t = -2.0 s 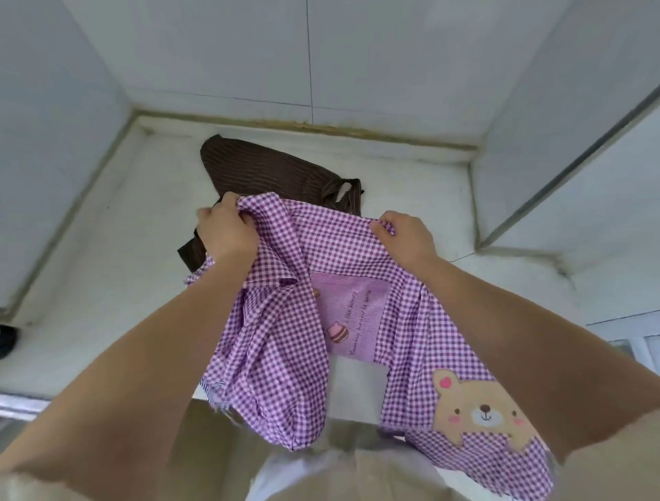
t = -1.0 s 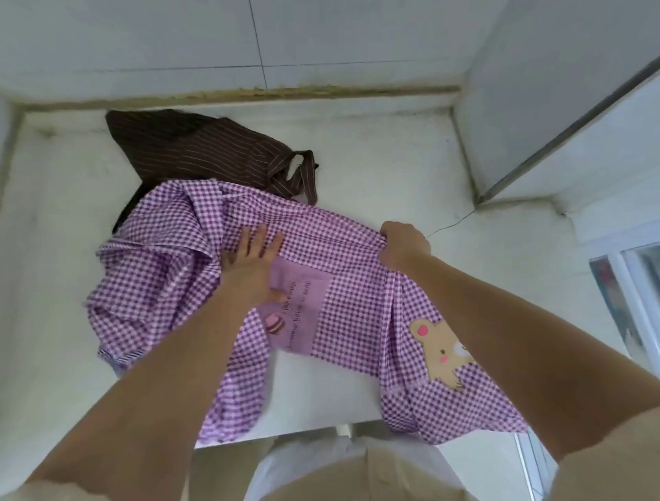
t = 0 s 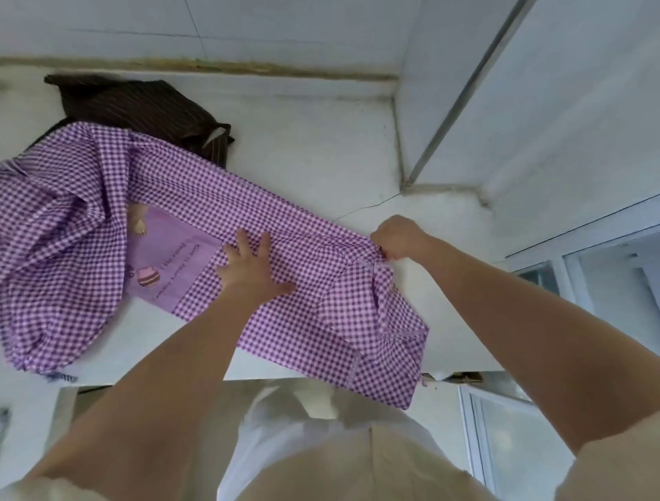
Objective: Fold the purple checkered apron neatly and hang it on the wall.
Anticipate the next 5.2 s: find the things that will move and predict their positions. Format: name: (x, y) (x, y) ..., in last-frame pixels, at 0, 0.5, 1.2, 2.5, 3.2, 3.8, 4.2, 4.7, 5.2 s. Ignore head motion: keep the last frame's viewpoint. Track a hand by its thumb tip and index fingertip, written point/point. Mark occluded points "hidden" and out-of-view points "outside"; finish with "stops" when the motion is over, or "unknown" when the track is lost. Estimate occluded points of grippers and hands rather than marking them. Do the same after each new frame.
purple checkered apron: (180, 227) (195, 237) (206, 238) (198, 222) (205, 224) (200, 230) (193, 226) (185, 216) (188, 217)
left hand: (296, 287)/(262, 231) (354, 301)/(323, 257) (353, 292)/(336, 255) (358, 240)/(363, 221) (403, 243)/(393, 252) (394, 240)/(393, 234) (320, 220)/(332, 210) (291, 194)/(288, 198) (333, 219)/(329, 213)
right hand: (373, 238)/(376, 248) (430, 262)/(431, 258) (443, 262)/(441, 256) (443, 273)/(448, 280) (446, 275)/(461, 265) (417, 344)/(413, 343) (430, 283)/(432, 287) (438, 260)/(431, 274) (424, 278)/(441, 271)

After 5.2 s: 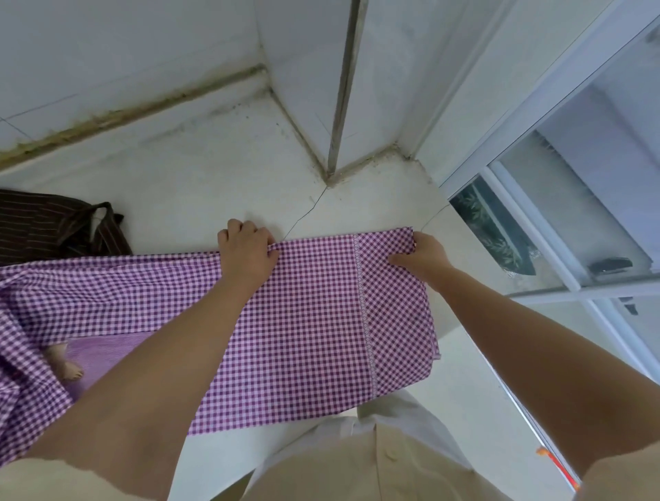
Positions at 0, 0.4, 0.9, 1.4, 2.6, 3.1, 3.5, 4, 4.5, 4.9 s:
purple checkered apron: (119, 333) (159, 317) (184, 301) (199, 304) (222, 293) (226, 295) (226, 295) (227, 291) (202, 299) (202, 304)
left hand: (276, 245)/(268, 240) (315, 248)/(302, 236) (344, 240)/(317, 211) (384, 223)/(367, 195) (435, 230)/(422, 243) (439, 220)/(432, 235) (431, 220)/(428, 222) (423, 224)/(411, 196) (363, 252)/(342, 225) (353, 261)/(332, 235)
right hand: (389, 258)/(399, 241) (407, 213)/(410, 208) (421, 241)/(419, 234) (442, 250)/(428, 258) (447, 250)/(440, 257) (445, 262)/(439, 268) (445, 265)/(435, 273) (433, 215)/(428, 198) (397, 237)/(394, 206) (408, 233)/(400, 205)

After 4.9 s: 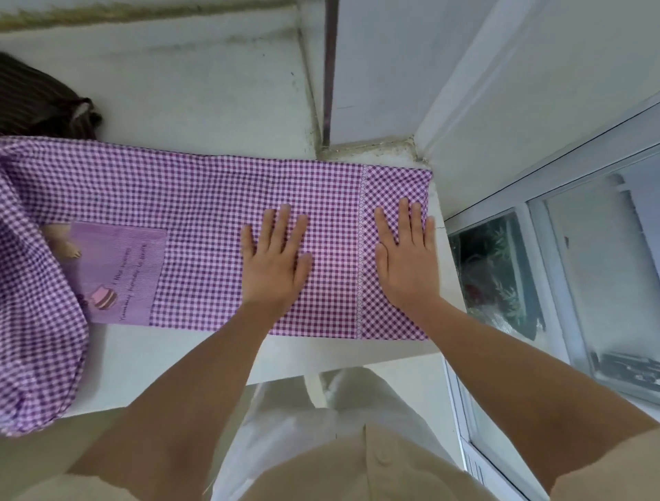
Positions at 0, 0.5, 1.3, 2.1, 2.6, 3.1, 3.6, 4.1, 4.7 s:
purple checkered apron: (119, 232) (106, 238) (154, 239) (189, 241) (177, 239) (147, 247) (166, 260) (160, 268) (123, 273)
left hand: (306, 249)/(296, 213) (263, 259)/(253, 224) (218, 260)/(209, 229) (147, 231)/(128, 203) (117, 243)/(119, 210) outside (5, 342)/outside (11, 310)/outside outside
right hand: (381, 241)/(386, 208) (337, 236)/(347, 200) (273, 253)/(276, 219) (230, 231)/(227, 198) (142, 240)/(148, 206) (80, 276)/(101, 234) (115, 299)/(115, 261) (23, 326)/(64, 313) outside

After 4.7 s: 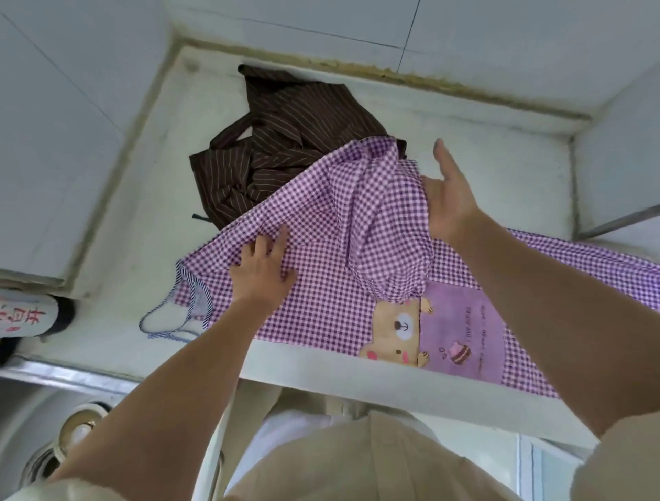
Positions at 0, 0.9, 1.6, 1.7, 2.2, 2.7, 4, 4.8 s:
purple checkered apron: (454, 294) (446, 282) (450, 283) (452, 287) (455, 300) (458, 300) (451, 306) (434, 291)
left hand: (297, 268)/(281, 223) (304, 219)/(298, 191) (269, 205)/(264, 188) (271, 205)/(267, 191) (271, 249)/(276, 242) (332, 294)/(323, 292) (326, 312)/(324, 301) (215, 255)/(211, 242)
right hand: (431, 141)/(391, 168) (408, 190)/(407, 188) (383, 193)/(380, 182) (394, 230)/(389, 223) (417, 294)/(404, 287) (495, 287)/(507, 275) (437, 262)/(435, 247) (378, 199)/(391, 188)

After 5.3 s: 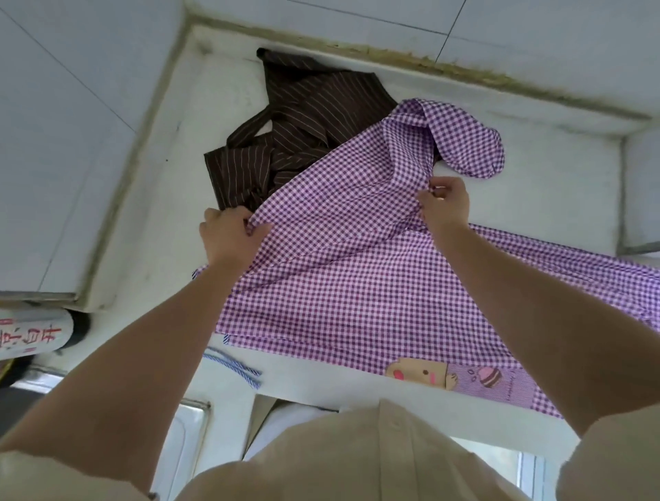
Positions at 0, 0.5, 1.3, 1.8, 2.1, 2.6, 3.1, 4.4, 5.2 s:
purple checkered apron: (474, 310) (478, 308) (486, 301) (492, 314) (498, 324) (496, 321) (493, 318) (477, 313) (476, 321)
left hand: (266, 220)/(252, 223) (331, 165)/(325, 148) (366, 152)/(363, 165) (383, 256)/(388, 258) (380, 279)/(385, 277) (378, 305)/(364, 299) (410, 276)/(416, 261) (284, 293)/(284, 307) (220, 285)/(231, 295)
right hand: (419, 195)/(429, 185) (441, 154)/(467, 126) (388, 169)/(381, 164) (459, 151)/(448, 172) (501, 216)/(490, 211) (606, 311)/(623, 305) (534, 324)/(551, 302) (353, 309)/(354, 291) (370, 329)/(363, 327)

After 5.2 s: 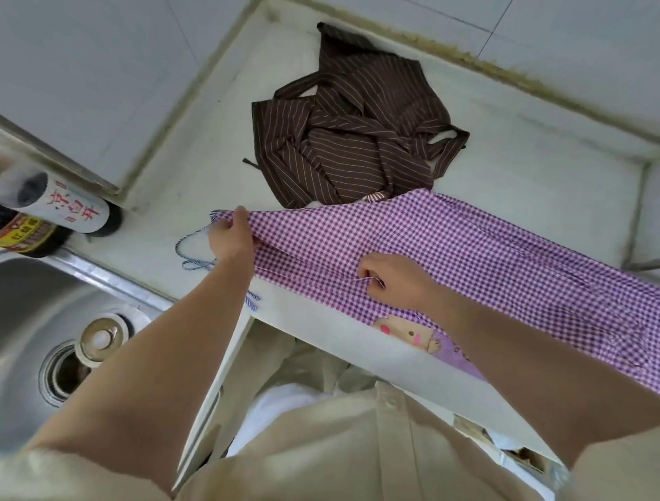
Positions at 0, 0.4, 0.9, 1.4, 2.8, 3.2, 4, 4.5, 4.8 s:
purple checkered apron: (469, 289) (469, 293) (479, 296) (488, 302) (495, 308) (502, 307) (512, 306) (459, 279) (442, 265)
left hand: (242, 211)/(249, 222) (231, 239)/(217, 234) (330, 271)/(331, 265) (355, 290)/(341, 290) (464, 325)/(457, 314) (469, 322)/(459, 314) (470, 301)/(471, 273) (412, 281)/(413, 245) (388, 269)/(391, 236)
right hand: (368, 283)/(361, 280) (373, 284)/(380, 291) (405, 316)/(409, 293) (422, 327)/(425, 319) (607, 369)/(603, 369) (636, 343)/(624, 352) (593, 324)/(645, 304) (475, 305)/(500, 281) (452, 274)/(473, 248)

